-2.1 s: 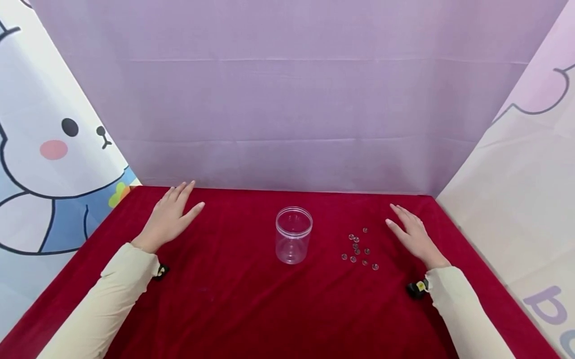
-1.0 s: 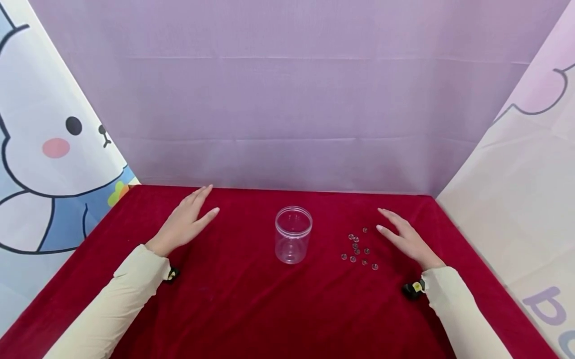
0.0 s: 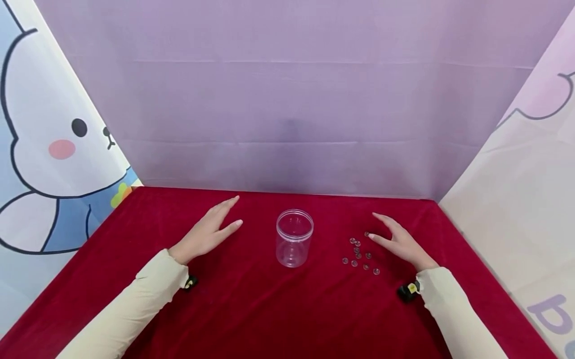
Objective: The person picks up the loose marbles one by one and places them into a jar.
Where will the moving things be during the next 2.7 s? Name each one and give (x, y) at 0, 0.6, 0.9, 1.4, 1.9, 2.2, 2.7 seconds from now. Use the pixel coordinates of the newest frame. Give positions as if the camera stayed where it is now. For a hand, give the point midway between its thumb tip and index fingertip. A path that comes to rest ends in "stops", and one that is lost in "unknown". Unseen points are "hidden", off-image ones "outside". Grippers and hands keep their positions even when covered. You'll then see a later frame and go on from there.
left hand: (237, 211) (247, 219) (252, 224) (258, 229) (267, 233) (272, 234) (277, 234)

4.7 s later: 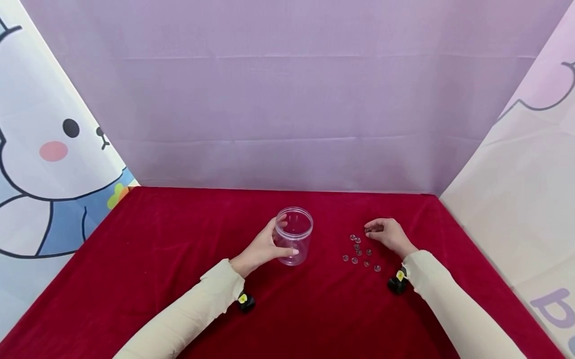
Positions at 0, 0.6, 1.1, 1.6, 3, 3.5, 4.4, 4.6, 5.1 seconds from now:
small clear glass marble: (367, 230) (367, 230) (368, 230) (367, 231) (361, 228) (356, 228) (342, 225) (340, 225) (334, 223)
right hand: (365, 232) (365, 231) (365, 231) (365, 232) (359, 229) (354, 228) (341, 226) (338, 225) (332, 224)

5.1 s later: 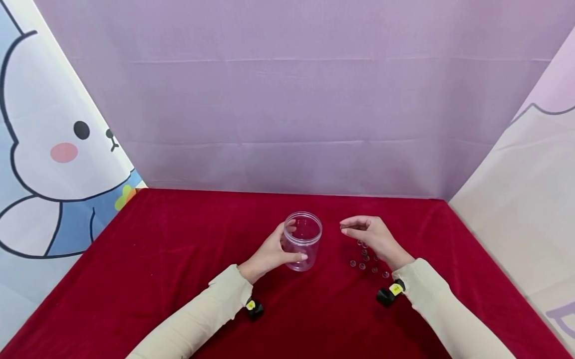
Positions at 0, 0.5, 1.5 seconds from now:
small clear glass marble: (342, 227) (340, 222) (327, 216)
right hand: (340, 228) (337, 222) (324, 216)

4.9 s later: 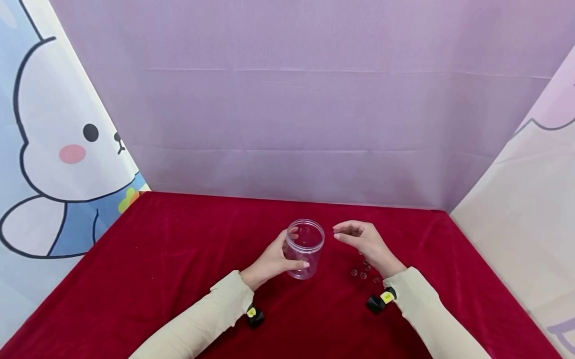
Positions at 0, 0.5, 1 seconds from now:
right hand: (333, 233) (343, 237) (354, 238)

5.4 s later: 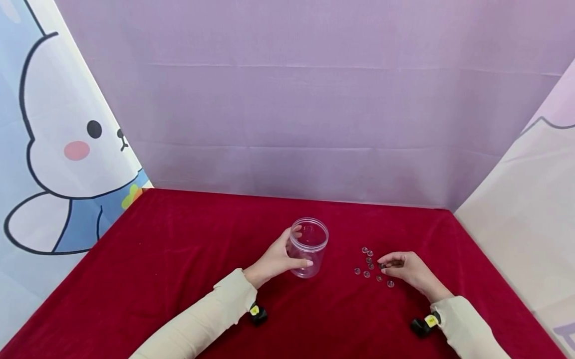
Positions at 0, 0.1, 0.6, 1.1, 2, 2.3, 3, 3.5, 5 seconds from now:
clear glass marble: (383, 266) (383, 266) (383, 266) (383, 264) (383, 262) (383, 262) (380, 259) (376, 254) (356, 244)
right hand: (378, 267) (378, 267) (379, 267) (379, 266) (380, 263) (380, 263) (377, 260) (373, 256) (354, 246)

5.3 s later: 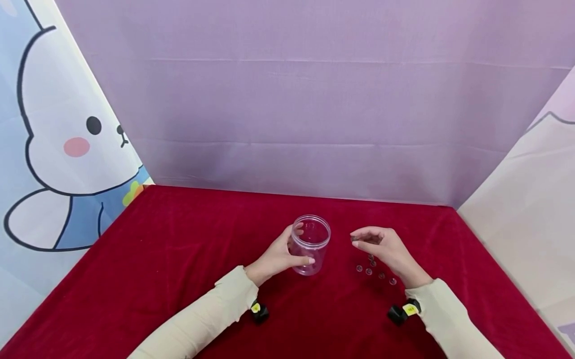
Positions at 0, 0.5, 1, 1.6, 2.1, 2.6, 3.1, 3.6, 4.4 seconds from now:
clear glass marble: (353, 239) (346, 236) (340, 232) (331, 226) (328, 226) (328, 227) hidden hidden hidden
right hand: (351, 240) (344, 237) (338, 233) (328, 228) (325, 228) (325, 228) (326, 228) (331, 229) (354, 239)

